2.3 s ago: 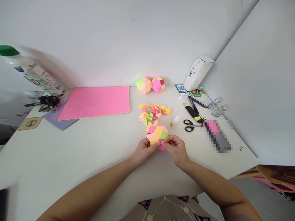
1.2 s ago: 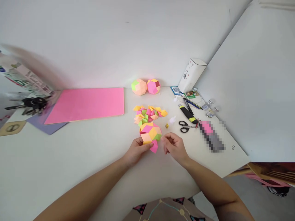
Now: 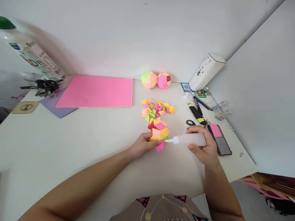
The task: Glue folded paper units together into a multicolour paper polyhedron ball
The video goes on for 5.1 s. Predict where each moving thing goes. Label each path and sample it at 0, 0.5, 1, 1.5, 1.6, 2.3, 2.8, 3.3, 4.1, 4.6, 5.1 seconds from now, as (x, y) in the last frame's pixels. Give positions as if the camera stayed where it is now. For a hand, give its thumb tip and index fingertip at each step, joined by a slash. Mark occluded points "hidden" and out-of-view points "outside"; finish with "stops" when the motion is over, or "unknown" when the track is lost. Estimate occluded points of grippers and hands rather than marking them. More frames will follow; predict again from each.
small clear glue bottle with yellow label: (189, 140) (184, 145) (183, 143) (184, 144) (184, 145) (184, 147) (184, 146) (184, 145) (186, 142) (184, 142) (184, 140)
right hand: (188, 144)/(190, 131) (176, 152)/(184, 134) (178, 151)/(184, 136) (177, 153)/(184, 138) (177, 154)/(183, 139) (176, 155)/(184, 141) (176, 154)/(184, 140) (177, 154)/(184, 140) (181, 149)/(186, 137) (179, 148)/(184, 136) (178, 142)/(182, 135)

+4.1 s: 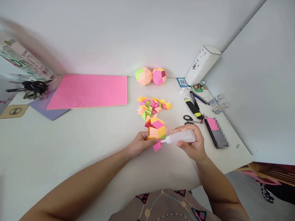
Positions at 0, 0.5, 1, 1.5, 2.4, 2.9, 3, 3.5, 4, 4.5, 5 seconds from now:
partly assembled multicolour paper ball: (156, 131) (156, 130) (156, 131) (155, 129) (153, 127) (153, 127) (150, 126) (153, 129) (169, 144) (169, 149) (169, 150)
small clear glue bottle with yellow label: (181, 137) (179, 137) (179, 134) (188, 120) (177, 117) stops
left hand: (159, 140)/(158, 144) (159, 140)/(159, 143) (159, 140)/(159, 143) (157, 137)/(156, 140) (156, 134)/(157, 135) (158, 135)/(161, 137) (158, 136)/(161, 136) (162, 144)/(165, 144) (158, 142)/(161, 130) (161, 151)/(163, 149) (160, 148)/(160, 153)
right hand: (177, 144)/(182, 132) (175, 143)/(180, 131) (175, 138)/(178, 130) (193, 114)/(187, 120) (178, 126)/(179, 120) (161, 135)/(159, 140) (161, 134)/(159, 137) (165, 133)/(166, 135) (171, 141)/(171, 142) (170, 143)/(170, 143) (171, 145)/(171, 147)

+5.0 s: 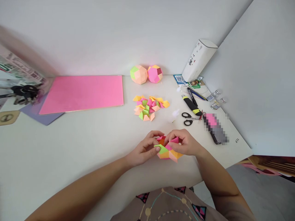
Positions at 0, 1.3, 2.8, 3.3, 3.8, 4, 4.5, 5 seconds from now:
partly assembled multicolour paper ball: (168, 149) (167, 155) (163, 161) (164, 147) (166, 150) (161, 139) (163, 139) (164, 141)
left hand: (159, 148)/(159, 152) (159, 147)/(159, 156) (162, 156)/(160, 159) (157, 141)/(160, 146) (161, 150)/(164, 147) (155, 142)/(159, 136) (159, 149)/(158, 136) (157, 151)/(160, 125)
right hand: (169, 144)/(170, 146) (167, 149)/(168, 151) (162, 147)/(163, 146) (165, 135)/(163, 133) (164, 136)/(162, 136) (174, 123)/(167, 127) (174, 124)/(163, 123) (174, 124)/(162, 123)

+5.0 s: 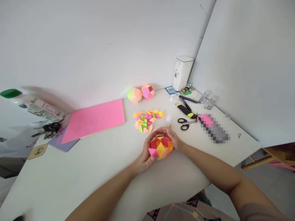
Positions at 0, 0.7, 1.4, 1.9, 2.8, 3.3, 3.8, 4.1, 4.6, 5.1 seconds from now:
partly assembled multicolour paper ball: (161, 147) (160, 146) (161, 147) (161, 146) (159, 145) (160, 148) (161, 149) (161, 145) (160, 141) (161, 145)
left hand: (154, 157)/(155, 133) (161, 166)/(153, 133) (164, 162)/(154, 134) (164, 162)/(157, 133) (162, 157)/(151, 132) (166, 165)/(152, 134) (166, 164)/(152, 132) (163, 158)/(152, 134) (156, 150)/(152, 132) (164, 164)/(154, 134)
right hand: (168, 130)/(158, 131) (168, 129)/(158, 132) (169, 128)/(160, 131) (168, 128)/(159, 131) (164, 133)/(158, 132) (163, 133)/(156, 136) (166, 128)/(159, 135) (166, 128)/(160, 133) (162, 131)/(157, 133) (161, 133)/(156, 135)

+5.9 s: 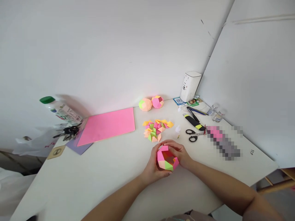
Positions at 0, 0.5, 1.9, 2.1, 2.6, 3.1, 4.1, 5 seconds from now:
partly assembled multicolour paper ball: (167, 158) (165, 156) (168, 159) (168, 161) (168, 162) (167, 163) (173, 164) (166, 150)
peach folded paper unit: (159, 138) (159, 138) (159, 138) (159, 138) (158, 134) (162, 137) (167, 141) (167, 141)
left hand: (171, 173)/(162, 143) (169, 168)/(160, 142) (169, 174)/(164, 146) (169, 176)/(165, 146) (170, 177)/(167, 149) (169, 177)/(165, 150) (174, 185)/(169, 151) (156, 151)/(155, 146)
right hand: (168, 147)/(164, 146) (170, 142)/(164, 144) (168, 136)/(162, 138) (166, 134)/(160, 136) (168, 132)/(159, 134) (174, 138)/(166, 139) (170, 147)/(166, 147) (173, 147)/(176, 152)

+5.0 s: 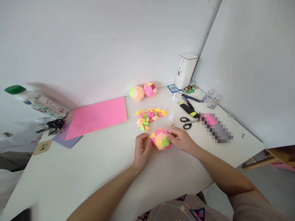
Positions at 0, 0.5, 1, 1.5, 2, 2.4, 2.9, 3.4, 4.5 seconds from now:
partly assembled multicolour paper ball: (160, 139) (158, 141) (161, 143) (156, 145) (158, 141) (155, 141) (149, 135) stops
small clear glue bottle with yellow label: (172, 119) (172, 119) (172, 119) (172, 119) (172, 119) (172, 119) (172, 119) (171, 133) (167, 149)
left hand: (150, 140)/(149, 135) (153, 145)/(155, 157) (157, 144)/(166, 142) (155, 147)/(161, 142) (156, 146)/(165, 145) (156, 146)/(158, 143) (151, 138)/(152, 134) (147, 135)/(153, 131) (149, 136)/(155, 133)
right hand: (167, 135)/(170, 140) (162, 142)/(163, 146) (161, 145)/(164, 147) (160, 147)/(162, 152) (161, 146)/(162, 151) (161, 146)/(161, 151) (169, 123)/(172, 114) (171, 140)/(175, 129) (163, 154)/(166, 144)

